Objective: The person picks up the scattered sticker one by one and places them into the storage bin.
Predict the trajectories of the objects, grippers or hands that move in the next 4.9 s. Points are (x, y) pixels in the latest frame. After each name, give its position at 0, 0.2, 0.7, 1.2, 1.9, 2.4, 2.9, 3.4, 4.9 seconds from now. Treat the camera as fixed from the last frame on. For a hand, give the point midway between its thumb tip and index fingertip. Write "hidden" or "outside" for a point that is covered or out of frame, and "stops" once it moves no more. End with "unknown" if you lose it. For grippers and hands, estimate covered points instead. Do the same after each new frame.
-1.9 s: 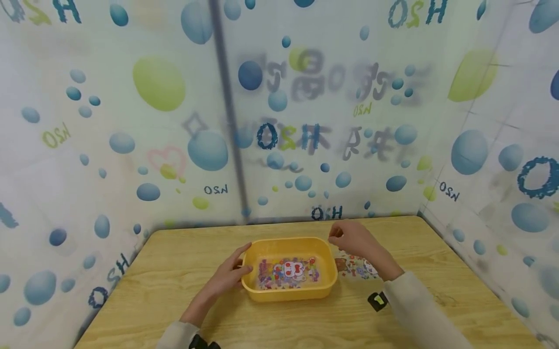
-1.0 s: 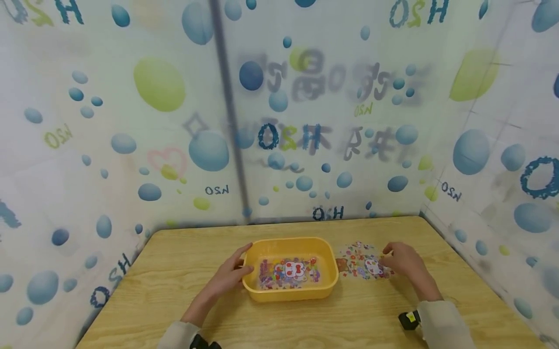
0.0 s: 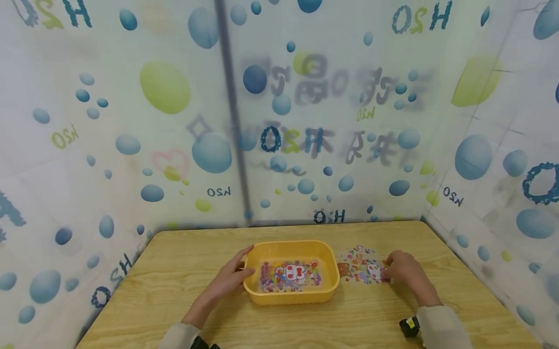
clear sticker sheet with brown bear and white cartoon character: (363, 270) (363, 270) (363, 270) (363, 270) (364, 269) (363, 266) (365, 267) (364, 265) (372, 241)
right hand: (382, 269) (382, 272) (380, 270) (380, 270) (379, 270) (380, 271) (384, 273) (382, 264) (382, 237)

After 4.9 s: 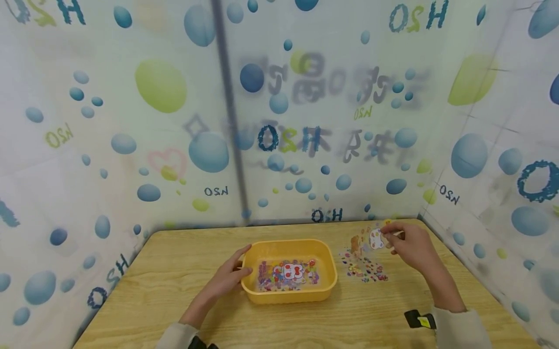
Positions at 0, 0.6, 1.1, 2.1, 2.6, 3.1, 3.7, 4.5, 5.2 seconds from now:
clear sticker sheet with brown bear and white cartoon character: (369, 239) (359, 238) (345, 234) (283, 244) (287, 267) (287, 269) stops
right hand: (379, 235) (368, 232) (349, 227) (287, 233) (296, 244) (304, 258) (304, 261) (303, 269) (306, 254)

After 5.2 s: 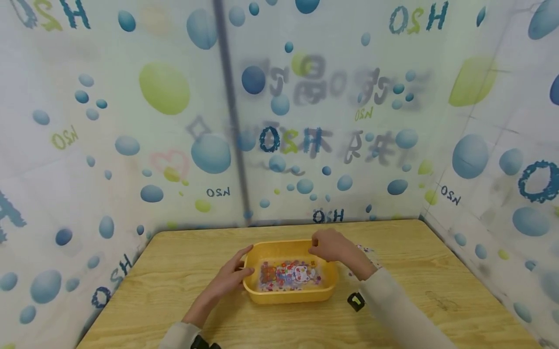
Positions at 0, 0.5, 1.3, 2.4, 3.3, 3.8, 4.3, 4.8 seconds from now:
right hand: (307, 254) (329, 245) (359, 248) (371, 261) (370, 264) stops

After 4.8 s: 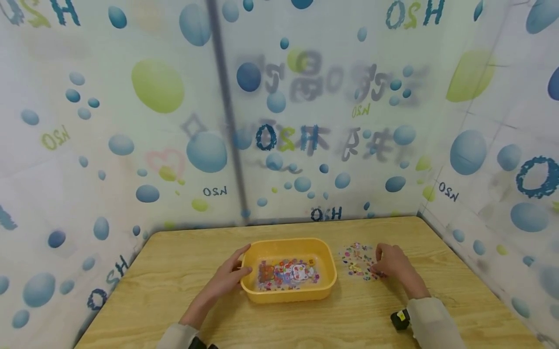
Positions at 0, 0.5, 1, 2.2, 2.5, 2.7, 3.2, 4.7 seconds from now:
clear sticker sheet with tiny colorful stickers: (362, 262) (362, 261) (363, 259) (366, 244) (365, 240) (365, 239) (356, 238) (306, 247)
right hand: (371, 265) (370, 268) (370, 261) (375, 238) (373, 235) (372, 232) (363, 229) (308, 236)

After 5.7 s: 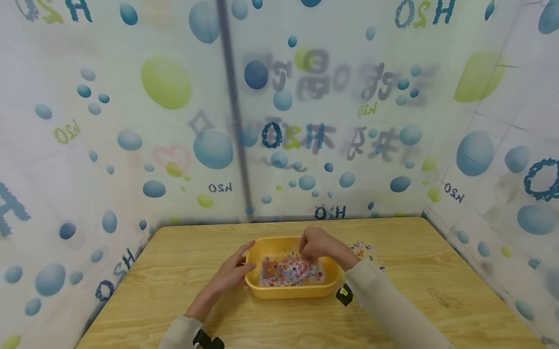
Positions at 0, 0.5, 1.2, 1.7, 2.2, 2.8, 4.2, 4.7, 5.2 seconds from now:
right hand: (296, 256) (302, 263) (303, 265) (323, 249) (356, 251) (370, 256) (370, 266) (373, 267) (368, 263)

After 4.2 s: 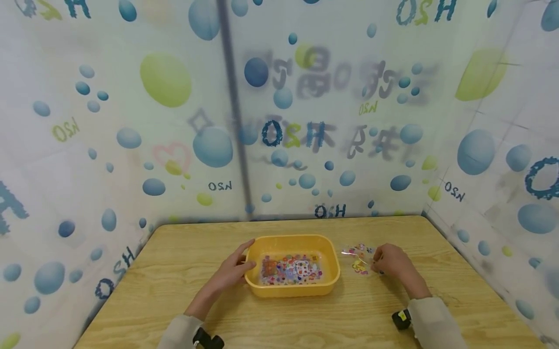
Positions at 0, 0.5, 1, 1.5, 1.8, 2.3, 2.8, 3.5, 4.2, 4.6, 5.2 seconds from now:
clear sticker sheet with yellow and pink cartoon stickers: (363, 259) (366, 260) (363, 259) (366, 252) (365, 243) (357, 234) (335, 235) (301, 253) (294, 266) stops
right hand: (370, 265) (373, 266) (368, 262) (372, 254) (370, 246) (362, 237) (337, 237) (298, 246) (298, 259) (301, 264) (303, 255)

